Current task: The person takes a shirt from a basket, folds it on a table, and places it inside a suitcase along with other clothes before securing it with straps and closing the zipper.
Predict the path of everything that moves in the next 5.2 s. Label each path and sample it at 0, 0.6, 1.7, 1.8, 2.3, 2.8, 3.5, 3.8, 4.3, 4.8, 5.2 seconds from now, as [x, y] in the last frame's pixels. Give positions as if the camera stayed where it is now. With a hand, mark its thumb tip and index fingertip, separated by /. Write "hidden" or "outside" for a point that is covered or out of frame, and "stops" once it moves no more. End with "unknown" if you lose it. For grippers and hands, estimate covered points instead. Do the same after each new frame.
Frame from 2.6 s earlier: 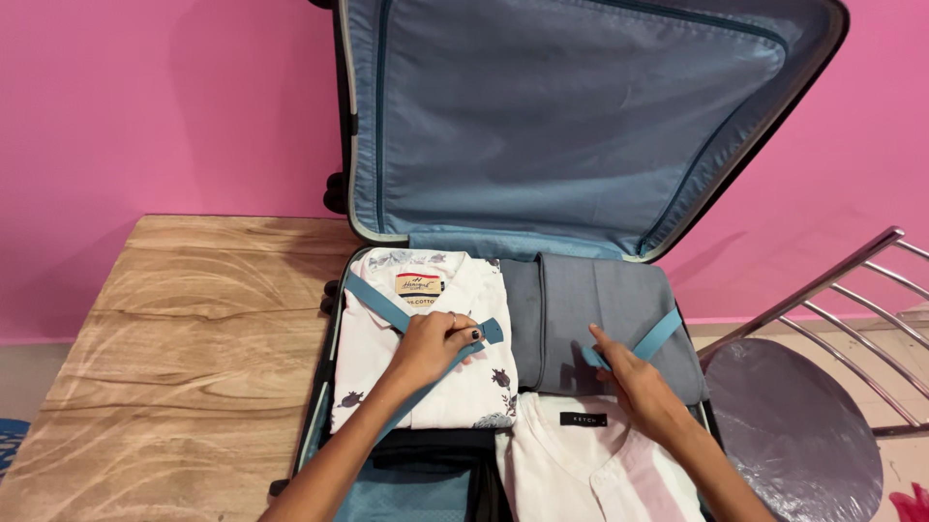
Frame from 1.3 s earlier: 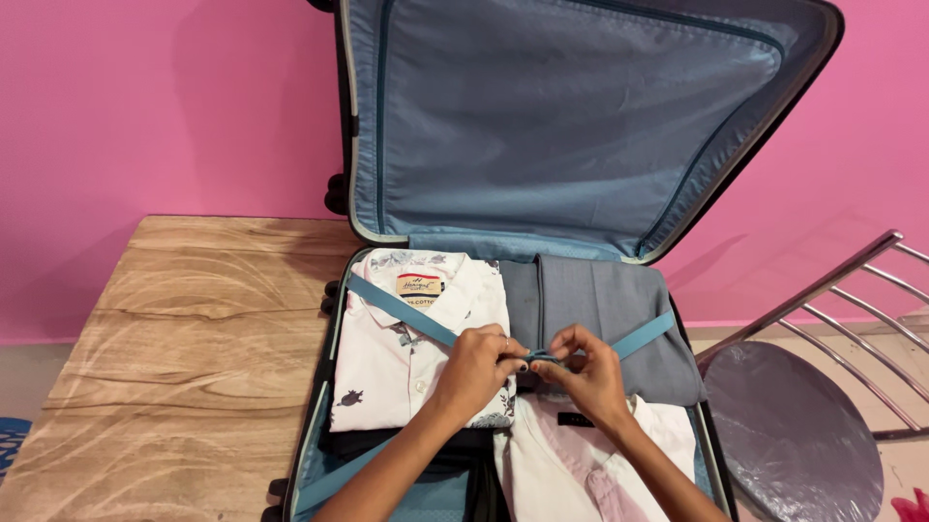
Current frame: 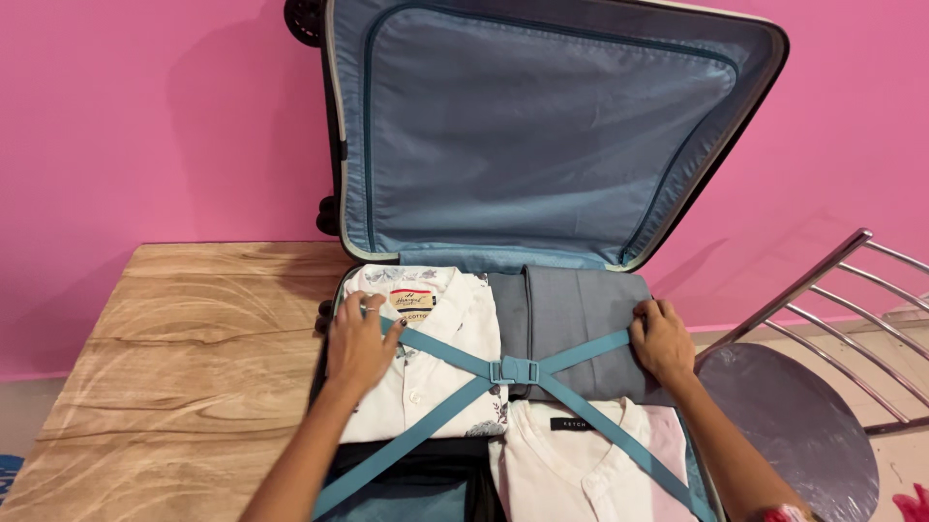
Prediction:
dark hard-shell suitcase: [515, 276] [515, 276] [495, 290] [479, 291] [456, 290] [453, 278] [464, 261] [464, 261] [464, 261] [451, 254] [448, 262]
left hand: [401, 323]/[383, 299] [412, 331]/[364, 285] [316, 400]/[309, 414] [312, 403]/[305, 415] [288, 388]/[278, 402] [273, 399]/[264, 381] [408, 383]/[387, 328] [417, 361]/[372, 318] [445, 291]/[422, 241] [444, 362]/[424, 314] [442, 365]/[423, 316]
right hand: [636, 316]/[638, 308] [654, 339]/[670, 309] [662, 362]/[663, 359] [655, 359]/[653, 356] [634, 367]/[630, 362] [632, 375]/[637, 361] [445, 432]/[449, 360] [455, 425]/[450, 361] [522, 145]/[507, 73] [511, 80]/[509, 27] [493, 69]/[499, 45]

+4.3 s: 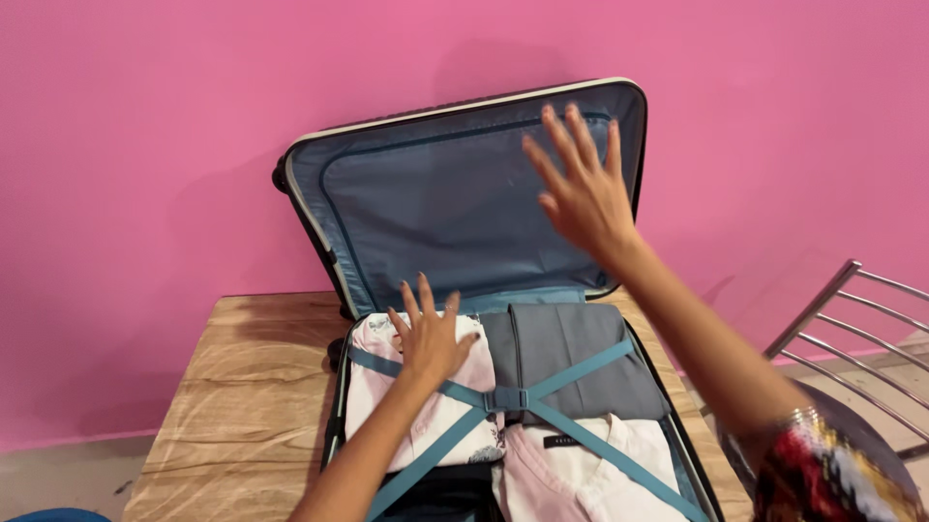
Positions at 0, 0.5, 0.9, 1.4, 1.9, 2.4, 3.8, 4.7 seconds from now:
dark hard-shell suitcase: [486, 312] [478, 304] [476, 312] [486, 330] [474, 377] [461, 388] [449, 343] [447, 323]
left hand: [474, 339]/[451, 292] [473, 408]/[453, 361] [472, 411]/[453, 362] [291, 332]/[335, 317] [247, 335]/[285, 321] [202, 414]/[288, 394] [326, 411]/[296, 493] [280, 386]/[220, 420]
right hand: [542, 204]/[526, 144] [529, 143]/[526, 99] [513, 136]/[517, 116] [637, 191]/[632, 185] [586, 309]/[584, 315] [598, 456]/[587, 452] [556, 486]/[529, 411] [561, 410]/[576, 357]

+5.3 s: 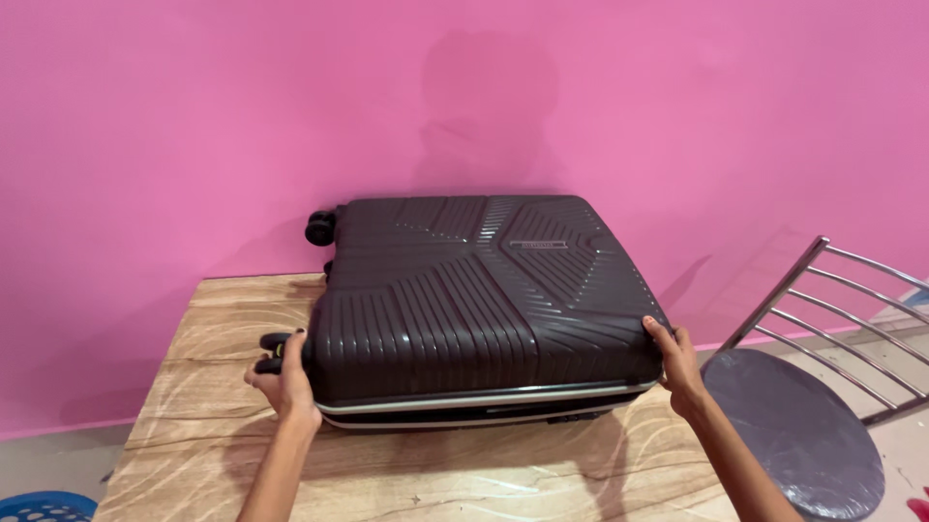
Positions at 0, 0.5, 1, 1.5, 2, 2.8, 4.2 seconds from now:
dark hard-shell suitcase: [479, 304] [481, 299] [488, 314] [477, 338] [474, 347] [437, 375] [465, 393]
left hand: [301, 336]/[266, 356] [395, 312]/[373, 292] [632, 319]/[615, 287] [656, 297]/[647, 272] [676, 328]/[670, 295] [647, 417]/[652, 369] [633, 441]/[651, 368]
right hand: [650, 324]/[657, 331] [664, 350]/[661, 345] [671, 313]/[647, 312] [632, 270]/[608, 271] [588, 270]/[574, 277] [621, 326]/[598, 325] [634, 371]/[627, 371]

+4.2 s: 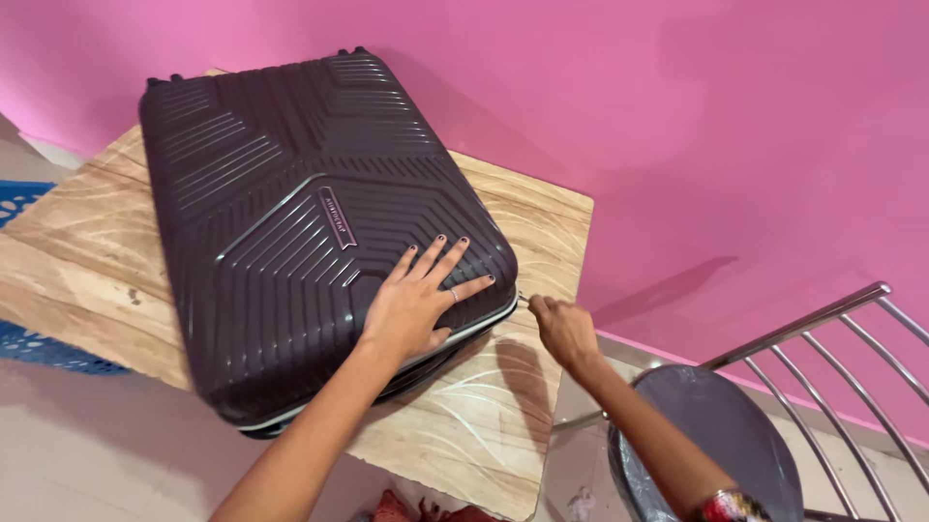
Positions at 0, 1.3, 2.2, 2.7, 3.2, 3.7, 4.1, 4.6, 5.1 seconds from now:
dark hard-shell suitcase: [312, 225] [360, 212] [420, 178] [420, 180] [430, 181] [380, 170] [395, 173] [398, 183] [418, 194]
left hand: [444, 337]/[493, 277] [282, 321]/[275, 327] [489, 298]/[500, 313] [400, 284]/[406, 293] [390, 318]/[400, 303] [358, 288]/[366, 283] [367, 293]/[370, 295] [287, 275]/[287, 279] [312, 293]/[314, 296]
right hand: [538, 306]/[534, 304] [389, 381]/[391, 385] [582, 298]/[580, 286] [520, 360]/[522, 358] [396, 314]/[402, 315] [340, 290]/[352, 286] [377, 263]/[381, 190] [362, 270]/[387, 205] [226, 221]/[203, 159]

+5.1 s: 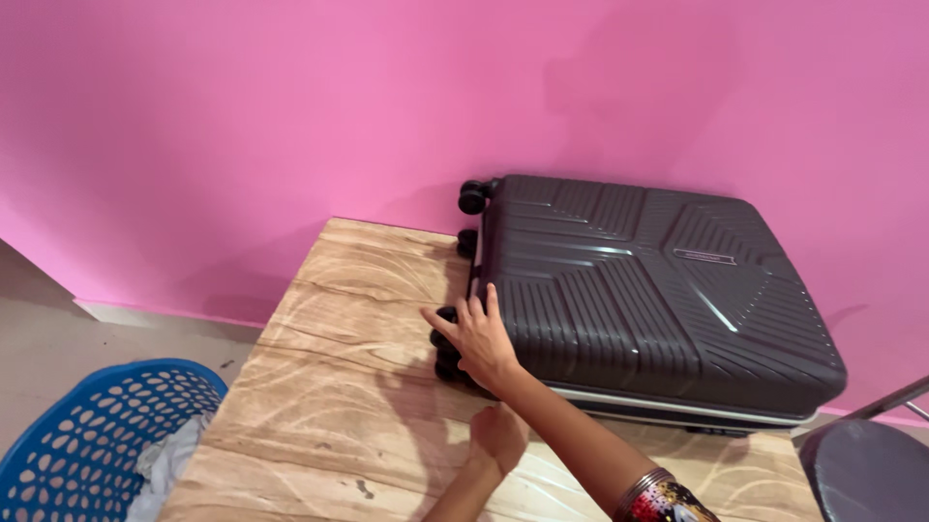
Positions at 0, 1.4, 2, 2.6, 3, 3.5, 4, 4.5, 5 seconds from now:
dark hard-shell suitcase: [646, 297] [618, 290] [626, 291] [636, 296] [626, 292] [634, 304] [615, 283] [613, 279] [635, 284]
left hand: [521, 414]/[516, 416] [473, 392]/[471, 388] [453, 381]/[447, 383] [451, 374]/[447, 369] [448, 371]/[442, 373] [462, 388]/[457, 386] [462, 380]/[462, 382] [468, 348]/[475, 347] [505, 280]/[504, 295]
right hand: [455, 365]/[427, 307] [466, 365]/[444, 312] [463, 339]/[454, 313] [471, 346]/[461, 317] [467, 346]/[455, 310] [482, 361]/[466, 324] [467, 362]/[453, 320] [472, 351]/[452, 310] [482, 354]/[460, 314]

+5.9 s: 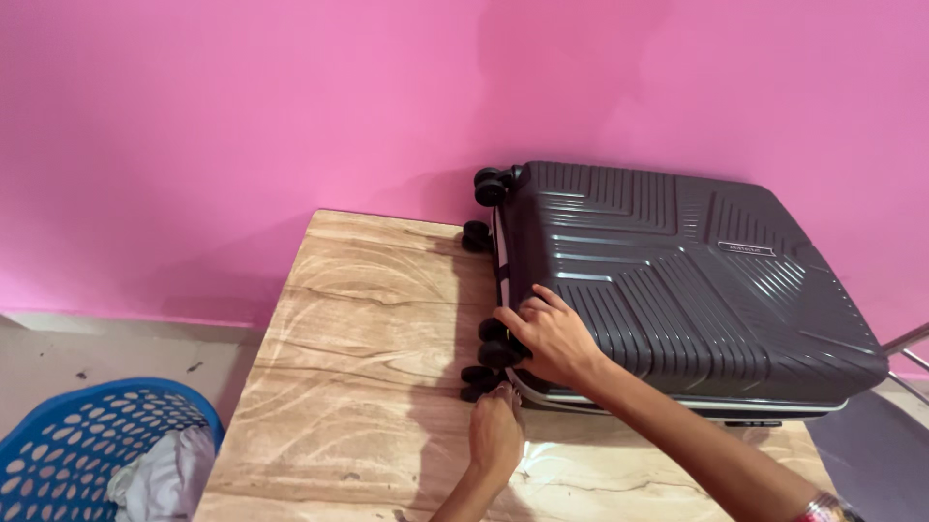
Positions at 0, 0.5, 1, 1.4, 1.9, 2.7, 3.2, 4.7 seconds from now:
dark hard-shell suitcase: [675, 287] [684, 289] [630, 251] [630, 233] [637, 234] [635, 228] [610, 241] [610, 241]
left hand: [517, 395]/[514, 394] [532, 412]/[531, 405] [447, 332]/[445, 328] [466, 242]/[463, 246] [479, 203]/[472, 208] [471, 210]/[470, 210] [508, 217]/[472, 192] [550, 255]/[536, 218]
right hand: [517, 352]/[497, 310] [540, 365]/[503, 322] [497, 328]/[467, 280] [502, 326]/[479, 280] [517, 253]/[521, 206] [510, 243]/[518, 199] [527, 244]/[534, 207] [575, 261]/[578, 230]

